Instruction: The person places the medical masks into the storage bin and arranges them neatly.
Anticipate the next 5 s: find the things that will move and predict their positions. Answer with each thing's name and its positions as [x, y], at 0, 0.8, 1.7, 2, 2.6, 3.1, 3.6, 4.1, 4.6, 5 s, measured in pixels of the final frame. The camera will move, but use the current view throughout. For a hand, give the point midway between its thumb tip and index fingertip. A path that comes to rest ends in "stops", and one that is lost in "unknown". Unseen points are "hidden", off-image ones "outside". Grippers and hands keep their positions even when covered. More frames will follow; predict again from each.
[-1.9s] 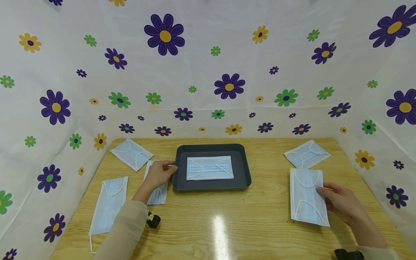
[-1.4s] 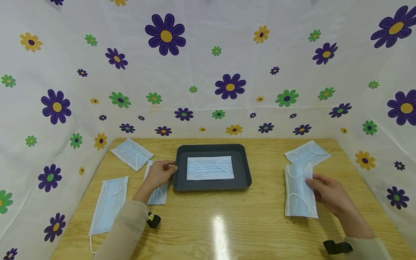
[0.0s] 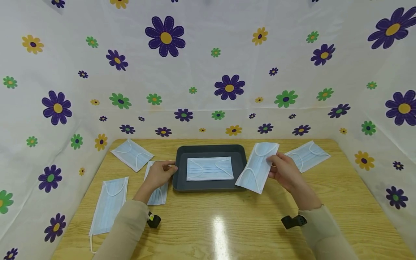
light blue medical mask: [258, 168] [240, 157] [244, 167] [245, 165] [246, 167] [245, 165] [238, 159] [221, 159] [211, 160] [208, 160]
right hand: [265, 155] [248, 152] [258, 156] [260, 155] [257, 157] [256, 156] [250, 150] [233, 150] [222, 150] [218, 150]

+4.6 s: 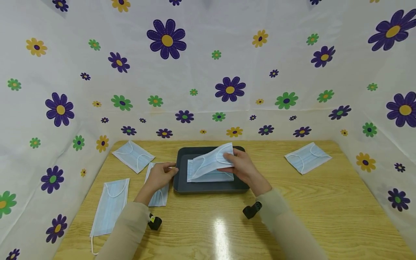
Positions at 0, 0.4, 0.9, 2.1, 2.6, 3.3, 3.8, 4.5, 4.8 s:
light blue medical mask: [212, 162] [208, 162] [207, 164] [210, 167] stops
right hand: [223, 152] [219, 152] [219, 154] [230, 158] [232, 160] [233, 162] [231, 162] [235, 157] [246, 153]

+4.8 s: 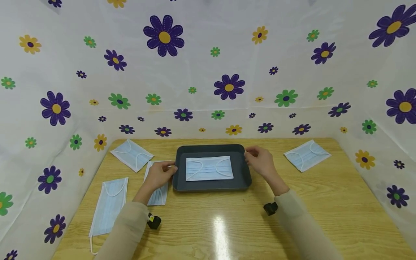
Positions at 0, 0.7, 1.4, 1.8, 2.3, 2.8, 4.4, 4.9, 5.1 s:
light blue medical mask: [307, 155] [307, 155] [307, 155] [307, 155] [307, 155] [308, 156] hidden [303, 163] [303, 163]
right hand: [246, 151] [276, 149] [299, 153] [312, 157] [318, 164] [317, 166] unknown

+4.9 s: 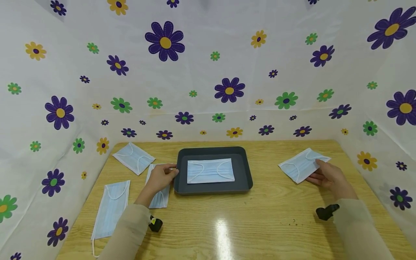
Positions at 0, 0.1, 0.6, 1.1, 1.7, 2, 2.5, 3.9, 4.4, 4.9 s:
light blue medical mask: [304, 165] [304, 164] [302, 167] [297, 168] [293, 167] [292, 164] [288, 159] [237, 158] [226, 160] [217, 162]
right hand: [311, 161] [313, 162] [317, 161] [310, 166] [308, 162] [310, 163] [303, 157] [252, 151] [240, 153] [231, 155]

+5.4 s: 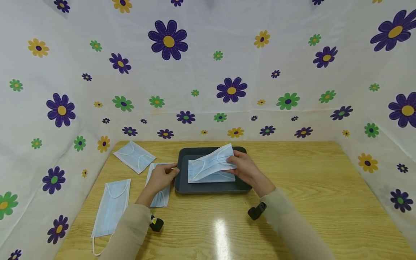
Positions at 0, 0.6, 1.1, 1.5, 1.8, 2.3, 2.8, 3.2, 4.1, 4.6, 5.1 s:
right hand: [226, 155] [222, 155] [221, 155] [223, 157] [223, 158] [222, 156] [223, 157] [225, 158] [234, 161] [236, 163] [246, 158]

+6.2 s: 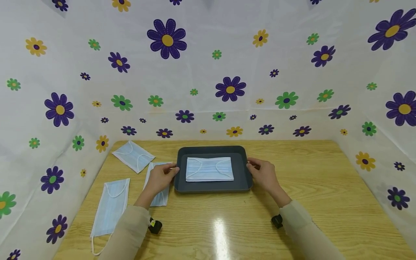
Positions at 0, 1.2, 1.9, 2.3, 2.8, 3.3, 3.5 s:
left hand: [180, 165] [122, 178] [102, 192] [100, 195] [104, 199] stops

